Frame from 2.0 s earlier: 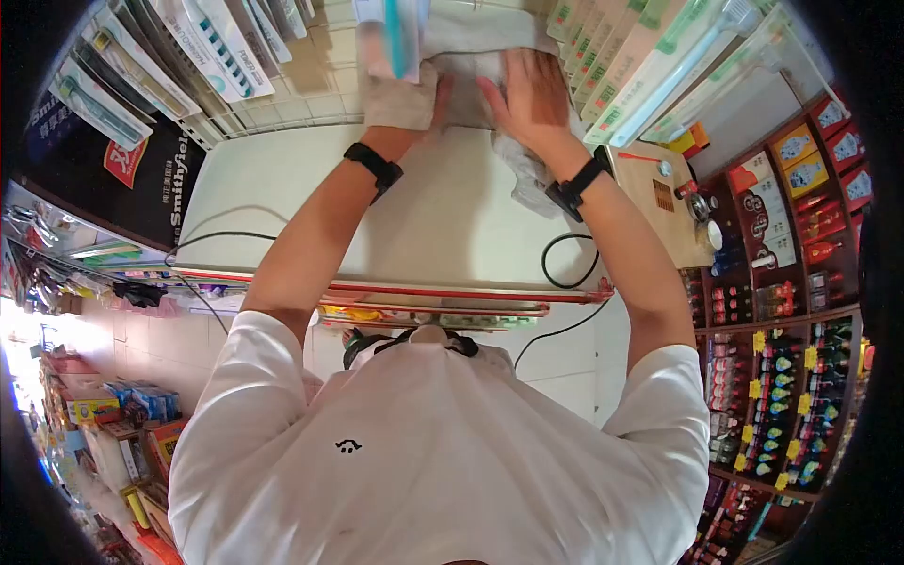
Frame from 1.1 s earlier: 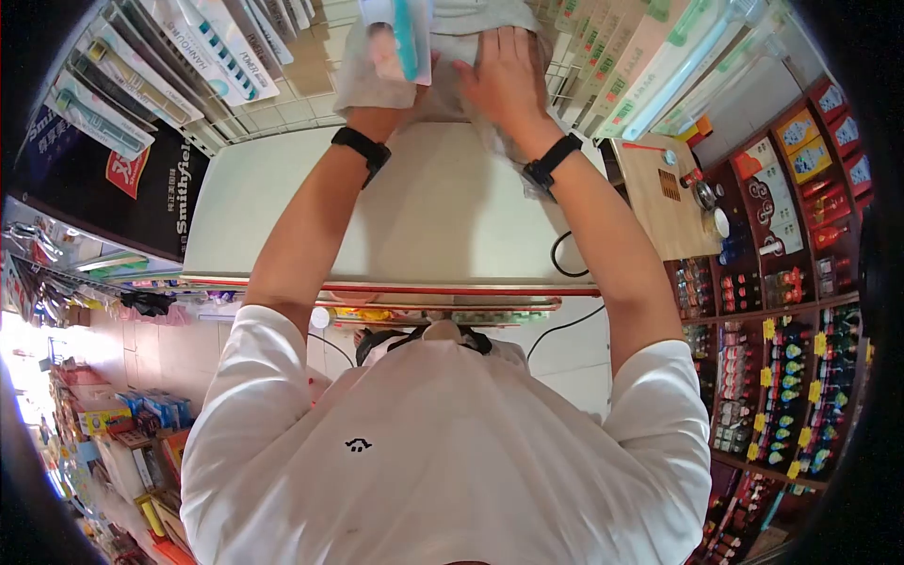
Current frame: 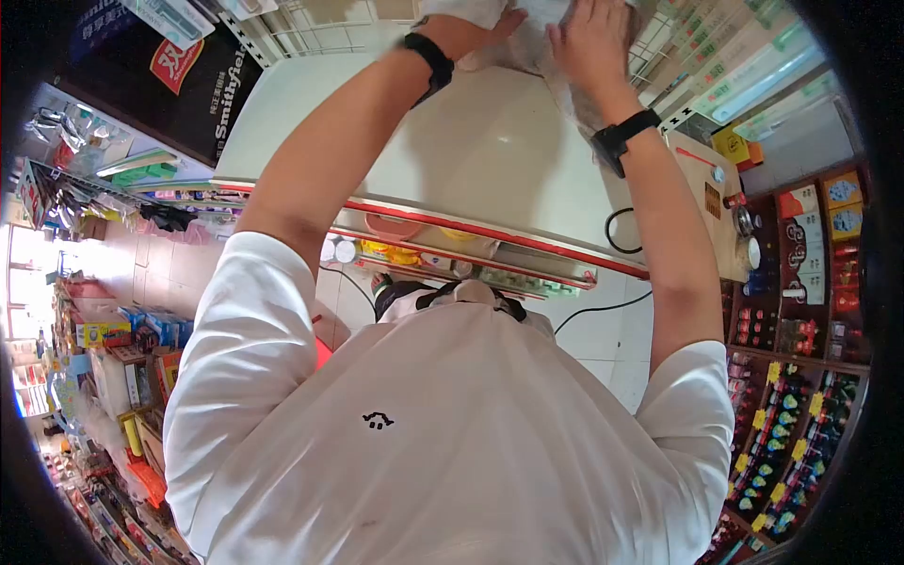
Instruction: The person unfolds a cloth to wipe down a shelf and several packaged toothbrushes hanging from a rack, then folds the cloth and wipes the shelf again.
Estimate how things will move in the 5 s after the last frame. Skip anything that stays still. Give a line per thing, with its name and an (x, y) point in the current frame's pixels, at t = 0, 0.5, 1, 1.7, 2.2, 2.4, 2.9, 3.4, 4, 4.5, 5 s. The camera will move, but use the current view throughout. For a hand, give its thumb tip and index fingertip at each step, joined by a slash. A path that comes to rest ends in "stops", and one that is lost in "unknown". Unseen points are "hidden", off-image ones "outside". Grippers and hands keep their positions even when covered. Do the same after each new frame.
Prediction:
grey cleaning cloth: (528, 40) (509, 23) (477, 5) (475, 1) (471, 12) (472, 10) (404, 12) (393, 24) (415, 22) (400, 27) (399, 23)
left hand: (526, 10)/outside (507, 9)/outside outside outside outside outside (403, 7)/outside outside outside outside outside
right hand: (558, 22)/outside (541, 25)/outside outside (497, 2)/outside outside outside (436, 7)/outside outside outside outside outside

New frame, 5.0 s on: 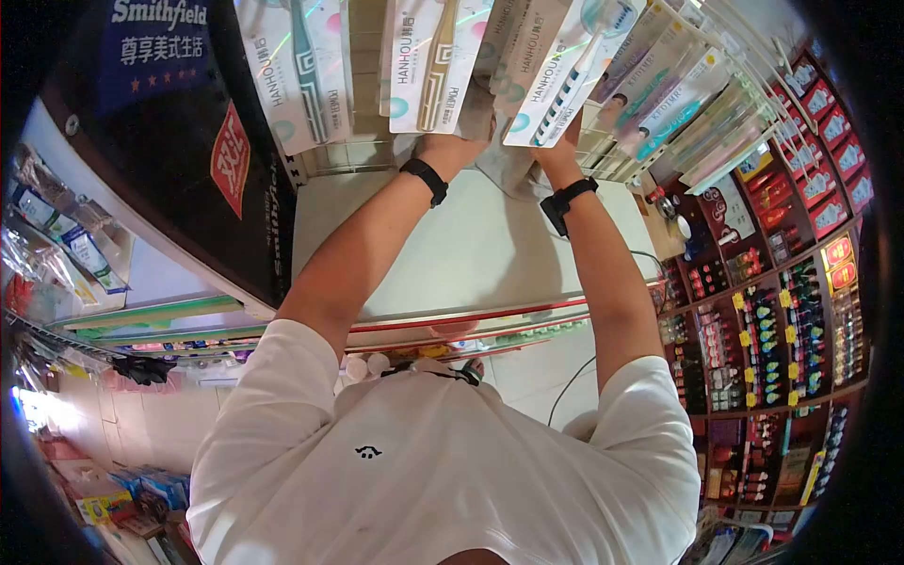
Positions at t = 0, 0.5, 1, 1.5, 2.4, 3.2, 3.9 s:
grey cleaning cloth: (499, 153) (485, 147) (452, 148) (445, 149) (434, 144) (410, 149) (410, 150)
left hand: (499, 115)/(492, 93) (481, 126)/(471, 101) (451, 109)/(438, 94) (451, 100)/(444, 84) (435, 119)/(429, 92) (409, 126)/(401, 100) (397, 101)/(390, 86)
right hand: (519, 112)/(536, 89) (508, 132)/(515, 104) (465, 116)/(484, 103) (443, 106)/(458, 75) (449, 126)/(461, 90) (431, 139)/(436, 96) (391, 114)/(400, 65)

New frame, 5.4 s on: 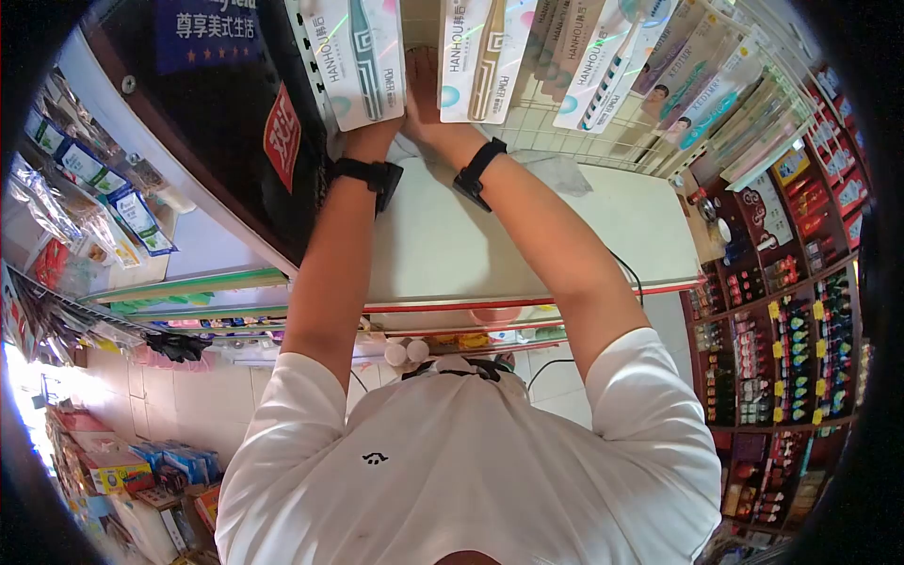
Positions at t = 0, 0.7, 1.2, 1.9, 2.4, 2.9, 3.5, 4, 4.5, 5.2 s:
grey cleaning cloth: (424, 148) (485, 147) (418, 140) (428, 140) (470, 148) (496, 99) (578, 100) (660, 111) stops
left hand: (397, 90)/(386, 69) (392, 95)/(381, 78) (385, 91)/(368, 74) (408, 76)/(395, 66) (458, 96)/(447, 73) (509, 113)/(513, 90) (597, 103)/(590, 79) (684, 114)/(679, 98) (699, 125)/(699, 108) (695, 136)/(682, 112)
right hand: (399, 95)/(402, 58) (396, 104)/(404, 64) (400, 75)/(404, 29) (409, 75)/(417, 42) (458, 70)/(473, 31) (548, 76)/(538, 56) (600, 101)/(613, 75) (662, 107)/(676, 94) (680, 126)/(692, 114) (663, 95)/(665, 82)

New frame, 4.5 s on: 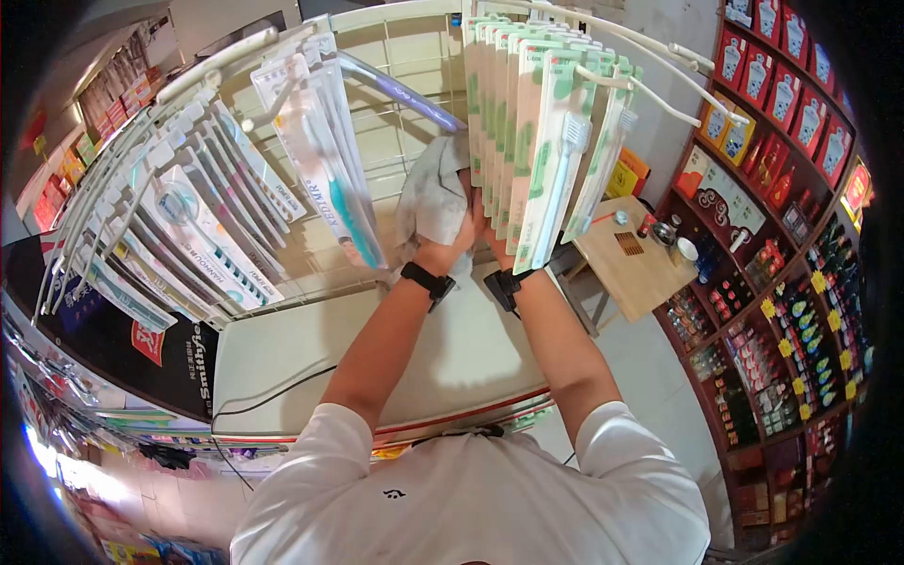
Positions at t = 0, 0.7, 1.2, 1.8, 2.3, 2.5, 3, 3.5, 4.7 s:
grey cleaning cloth: (435, 198) (419, 210) (412, 196) (358, 259) (356, 271) (348, 269) (318, 275) (260, 284) hidden
left hand: (481, 190)/(477, 166) (459, 215)/(438, 191) (446, 227)/(430, 201) (400, 250)/(395, 245) (352, 248)/(330, 213) (337, 249)/(312, 218) (276, 254)/(284, 238) (246, 245)/(234, 225) (162, 274)/(163, 264)
right hand: (482, 197)/(498, 171) (421, 180)/(433, 157) (410, 170)/(430, 139) (381, 169)/(393, 136) (362, 193)/(363, 168) (339, 202)/(341, 176) (269, 208)/(267, 180) unknown

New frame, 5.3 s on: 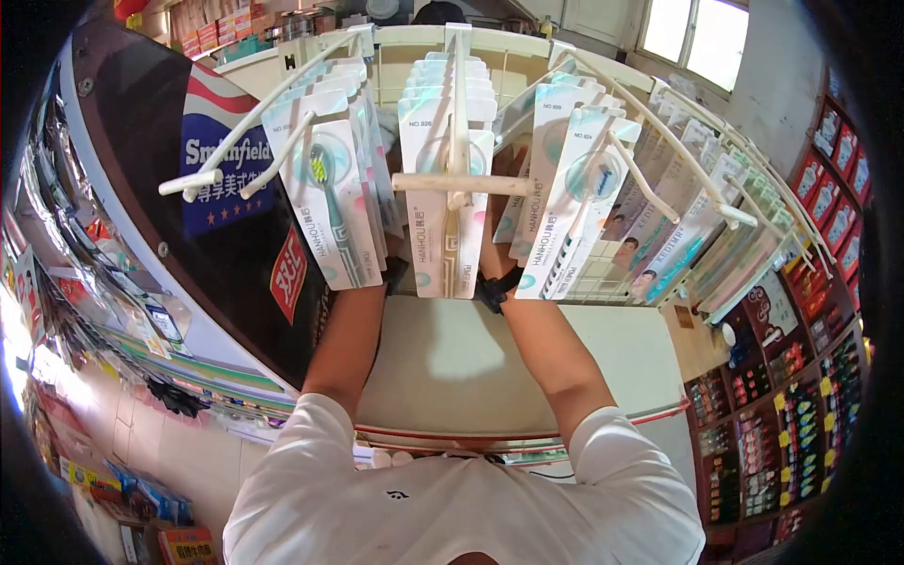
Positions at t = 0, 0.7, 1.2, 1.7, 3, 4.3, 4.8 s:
grey cleaning cloth: hidden hidden (540, 309) (576, 242) (647, 257) (666, 198) (620, 245)
left hand: (350, 192)/(359, 180) (406, 174)/(408, 161) (446, 173)/(445, 158) (534, 173)/(535, 157) (648, 205)/(650, 190) (692, 218)/(691, 204) (643, 268)/(641, 250)
right hand: (469, 185)/(490, 151) (500, 170)/(522, 137) (534, 151)/(556, 120) unknown

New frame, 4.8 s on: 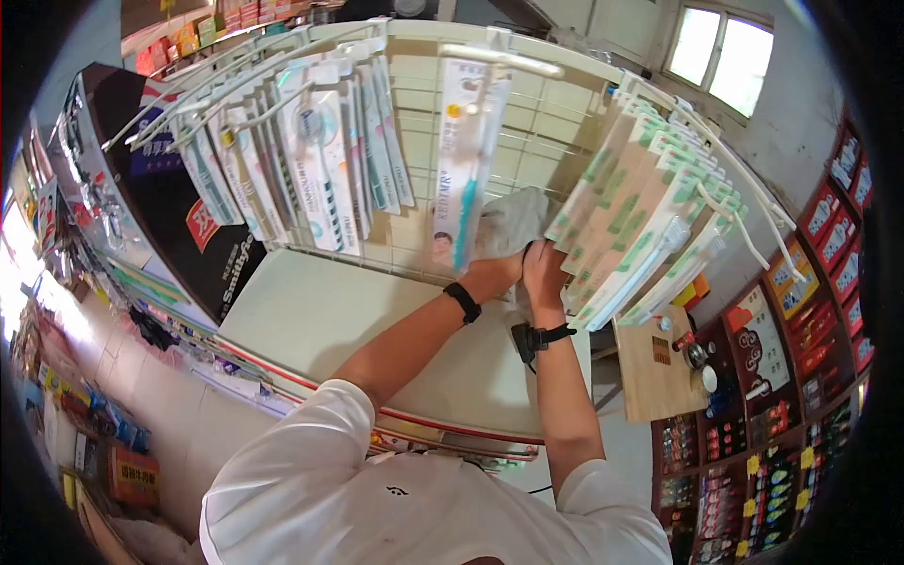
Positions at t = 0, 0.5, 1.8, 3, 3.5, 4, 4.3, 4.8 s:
grey cleaning cloth: (511, 229) (430, 250) (296, 252) (218, 306) (153, 292) (134, 366) (124, 365) (146, 344)
left hand: (533, 256)/(537, 237) (457, 289)/(461, 280) (280, 239)/(282, 231) (209, 321)/(210, 305) (155, 314)/(156, 293) (52, 322)/(51, 299) (30, 323)/(33, 298) (60, 318)/(71, 285)
right hand: (539, 247)/(545, 239) (472, 261)/(500, 232) (283, 306)/(283, 271) (242, 375)/(240, 355) (275, 341)/(271, 323) (204, 350)/(191, 327) (146, 222)/(144, 200) (162, 203)/(163, 181)

